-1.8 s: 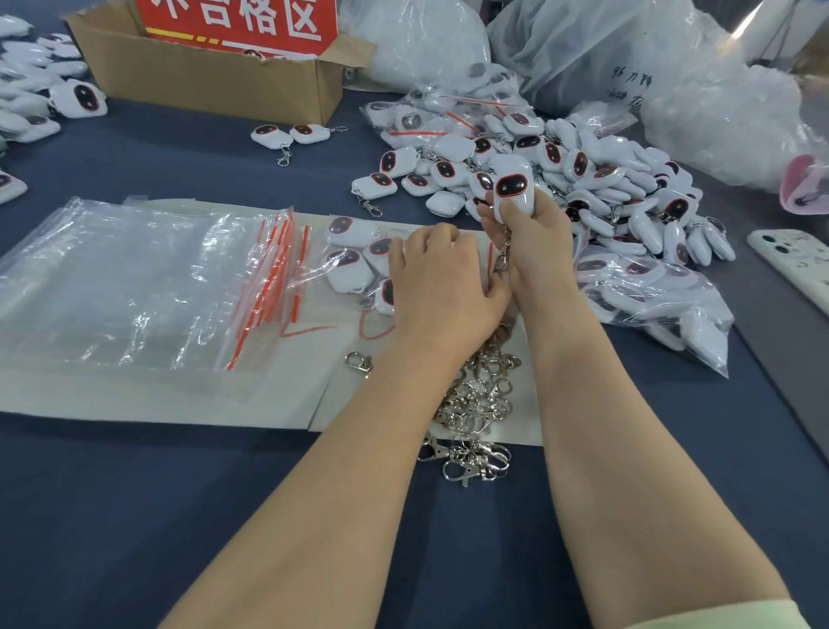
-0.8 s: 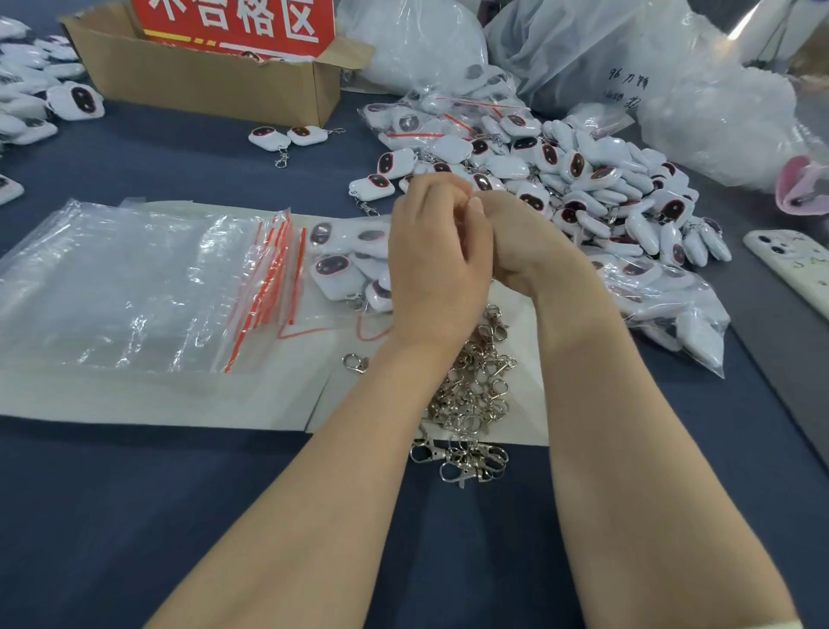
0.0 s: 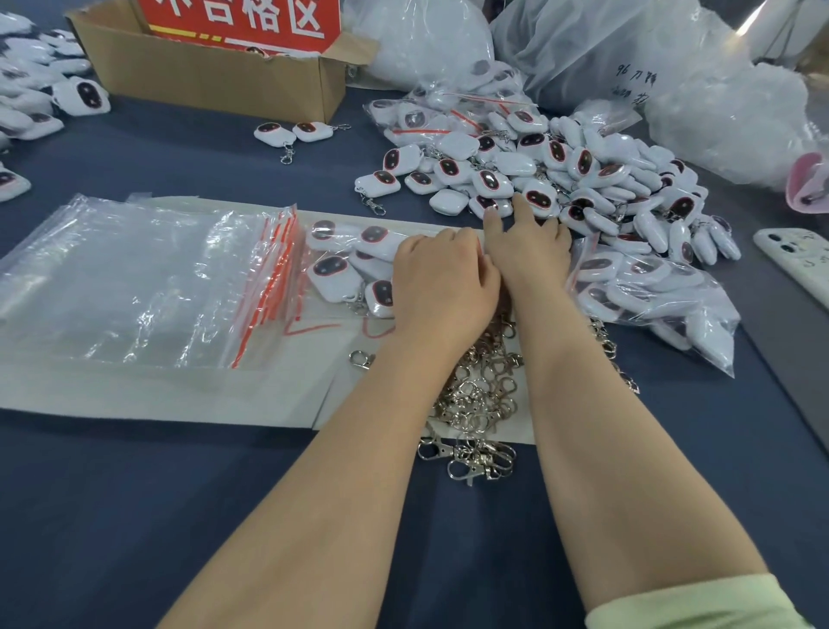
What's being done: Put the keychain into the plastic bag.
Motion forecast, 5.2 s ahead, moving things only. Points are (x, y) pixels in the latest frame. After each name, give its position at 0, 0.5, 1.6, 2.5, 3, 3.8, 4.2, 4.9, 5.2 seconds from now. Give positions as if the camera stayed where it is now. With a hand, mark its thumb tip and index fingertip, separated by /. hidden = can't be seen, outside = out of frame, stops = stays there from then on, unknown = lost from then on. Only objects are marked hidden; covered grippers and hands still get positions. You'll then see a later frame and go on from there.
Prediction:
white robot-face keychain: hidden hidden (574, 203) (501, 218) (492, 205) (484, 190) (479, 195) (476, 193) (477, 187)
left hand: (484, 243)/(476, 259) (486, 248)/(478, 259) (488, 245)/(475, 254) (478, 257)/(474, 261) (487, 250)/(475, 258) (487, 251)/(475, 256) (487, 252)/(474, 255) (491, 251)/(473, 252) (478, 263)/(451, 254)
right hand: (495, 211)/(520, 195) (511, 203)/(539, 190) (565, 192)/(580, 183) (488, 216)/(514, 199) (499, 177)/(510, 197) (462, 189)/(470, 187) (466, 183)/(464, 191) (463, 209)/(457, 191) (475, 192)/(469, 188)

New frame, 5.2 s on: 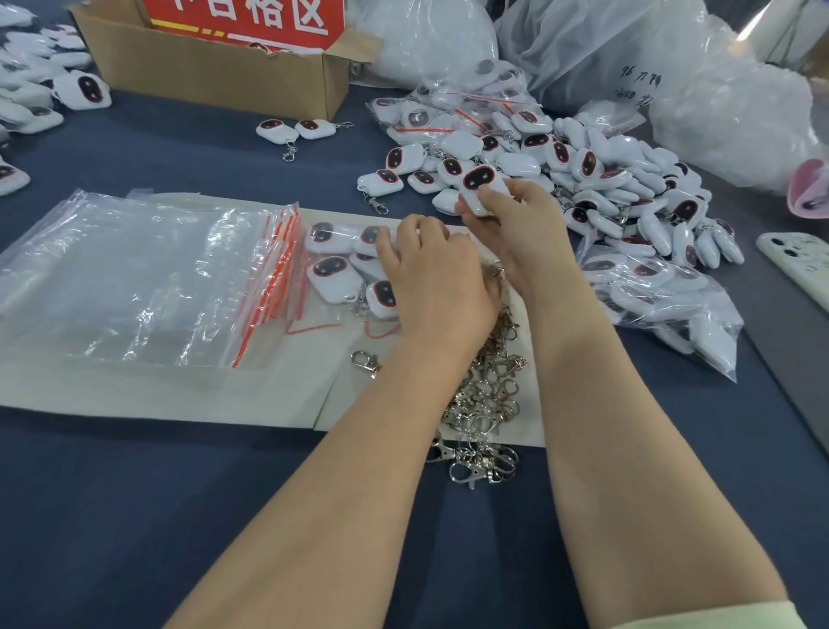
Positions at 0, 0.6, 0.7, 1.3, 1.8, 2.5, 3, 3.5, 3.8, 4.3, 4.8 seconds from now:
white robot-face keychain: (483, 187) (473, 189) (476, 189) (368, 265) (358, 270) stops
white robot-face keychain: hidden hidden hidden hidden hidden (533, 186) (527, 202) (516, 202) (512, 201) (499, 204) (494, 201)
left hand: (484, 263)/(456, 254) (439, 195)/(452, 210) (443, 197)/(458, 209) (485, 192)/(483, 207) (489, 246)/(482, 249) (478, 261)/(477, 256) (494, 255)/(484, 254) (494, 256)/(482, 255) (497, 256)/(483, 256) (496, 259)/(482, 258) (498, 256)/(485, 251)
right hand: (481, 191)/(475, 188) (478, 170)/(499, 184) (484, 175)/(502, 184) (458, 235)/(449, 242) (514, 217)/(495, 206) (503, 209)/(519, 188) (524, 190)/(517, 182) (530, 182)/(496, 190) (497, 194)/(490, 193) (505, 190)/(482, 194) (478, 217)/(464, 197)

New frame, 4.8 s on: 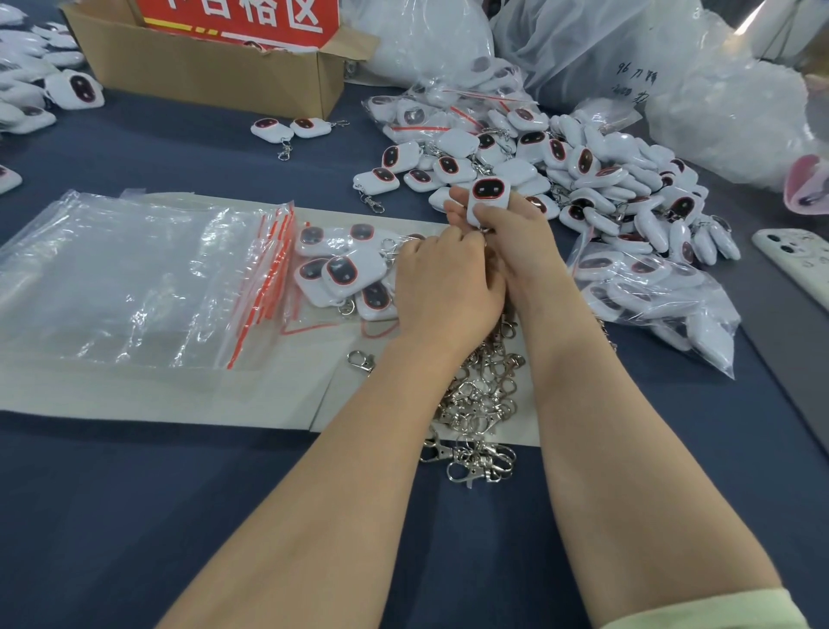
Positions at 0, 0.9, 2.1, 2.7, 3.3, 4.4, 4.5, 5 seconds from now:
white robot-face keychain: (488, 200) (504, 161) (465, 197) hidden hidden hidden hidden hidden
white robot-face keychain: hidden (505, 212) hidden (518, 201) (521, 193) (499, 198) stops
left hand: (492, 255)/(479, 250) (444, 214)/(445, 231) (466, 196)/(464, 210) (477, 238)/(470, 248) stops
right hand: (473, 216)/(459, 196) (499, 151)/(513, 154) (467, 223)/(452, 225) (501, 208)/(522, 184) (530, 177)/(529, 187) (479, 191)/(481, 194) (482, 190)/(478, 194) (494, 192)/(482, 188)

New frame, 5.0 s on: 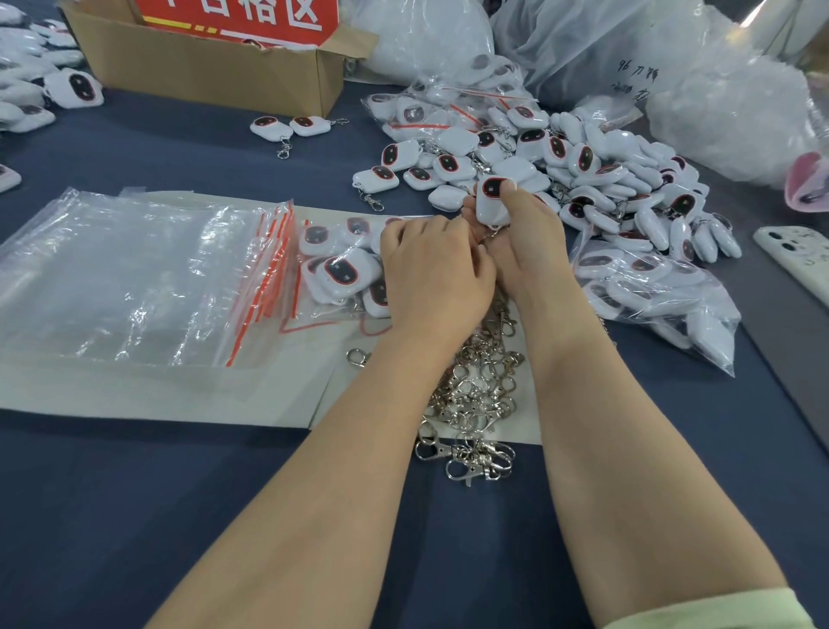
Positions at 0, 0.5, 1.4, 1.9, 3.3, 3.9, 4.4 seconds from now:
white robot-face keychain: (494, 200) (495, 192) (469, 203) hidden hidden hidden hidden
clear zip bag of keychains: (372, 263) (371, 265) (366, 261) (366, 260) (445, 241) (440, 193) (444, 212)
left hand: (478, 239)/(466, 245) (473, 233)/(468, 249) (443, 180)/(452, 196) (463, 171)/(469, 183) (427, 168)/(434, 207) (383, 108)/(408, 126) (408, 134)/(418, 131)
right hand: (493, 190)/(481, 186) (489, 193)/(483, 180) (471, 196)/(449, 203) (455, 235)/(439, 248) (449, 146)/(448, 158) (509, 101)/(517, 102) (440, 121)/(435, 138)

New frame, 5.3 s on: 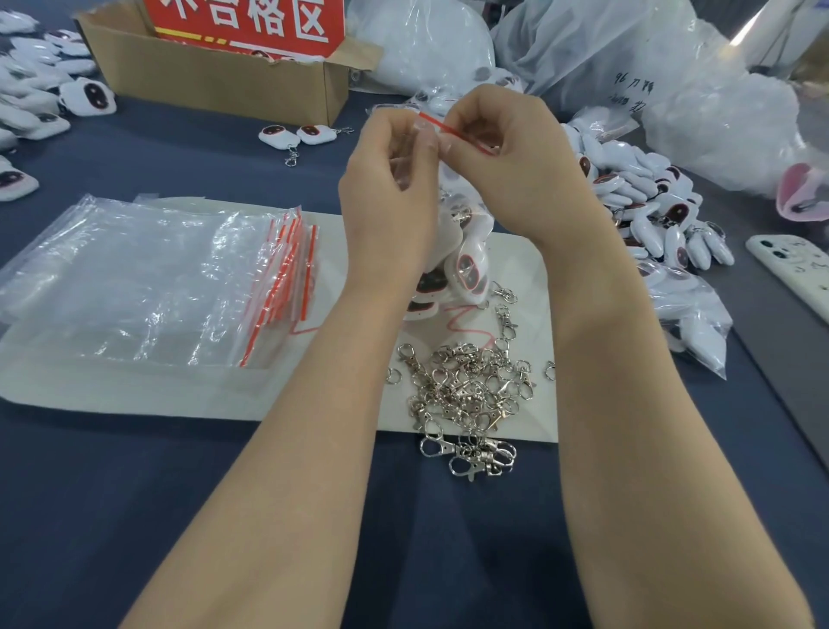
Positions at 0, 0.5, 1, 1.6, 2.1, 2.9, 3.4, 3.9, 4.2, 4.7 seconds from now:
clear zip bag of keychains: (451, 223) (450, 224) (442, 225) (440, 226) (424, 218) (362, 192) (328, 178) stops
empty clear zip bag with red seal: hidden hidden hidden (163, 283) (163, 283) (163, 283) (254, 253) (329, 228) (379, 200) (375, 197)
left hand: (424, 132)/(430, 137) (422, 131)/(425, 136) (398, 133)/(400, 141) (380, 134)/(389, 136) (361, 149)/(381, 154) (382, 184)/(391, 175) (449, 115)/(463, 113) (431, 166)/(435, 150) (447, 231)/(436, 220) (420, 219)/(424, 216)
right hand: (440, 138)/(440, 141) (434, 136)/(437, 141) (477, 160)/(471, 159) (503, 154)/(496, 152) (456, 144)/(451, 149) unknown

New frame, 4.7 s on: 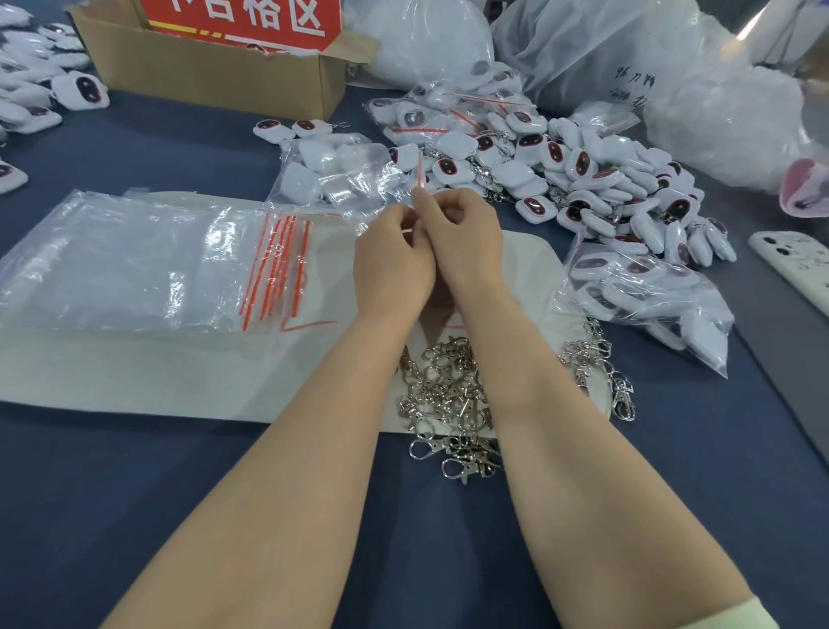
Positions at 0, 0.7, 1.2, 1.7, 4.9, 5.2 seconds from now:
empty clear zip bag with red seal: (369, 192) (369, 193) (367, 192) (367, 192) (369, 164) (367, 241)
left hand: (415, 214)/(419, 212) (417, 217)/(420, 226) (421, 218)/(422, 228) (418, 212)/(422, 219) (399, 153)/(274, 117) (496, 293)/(478, 182)
right hand: (414, 189)/(420, 208) (419, 197)/(415, 213) (421, 185)/(419, 226) (421, 195)/(410, 222) (461, 135)/(427, 175) (494, 141)/(443, 219)

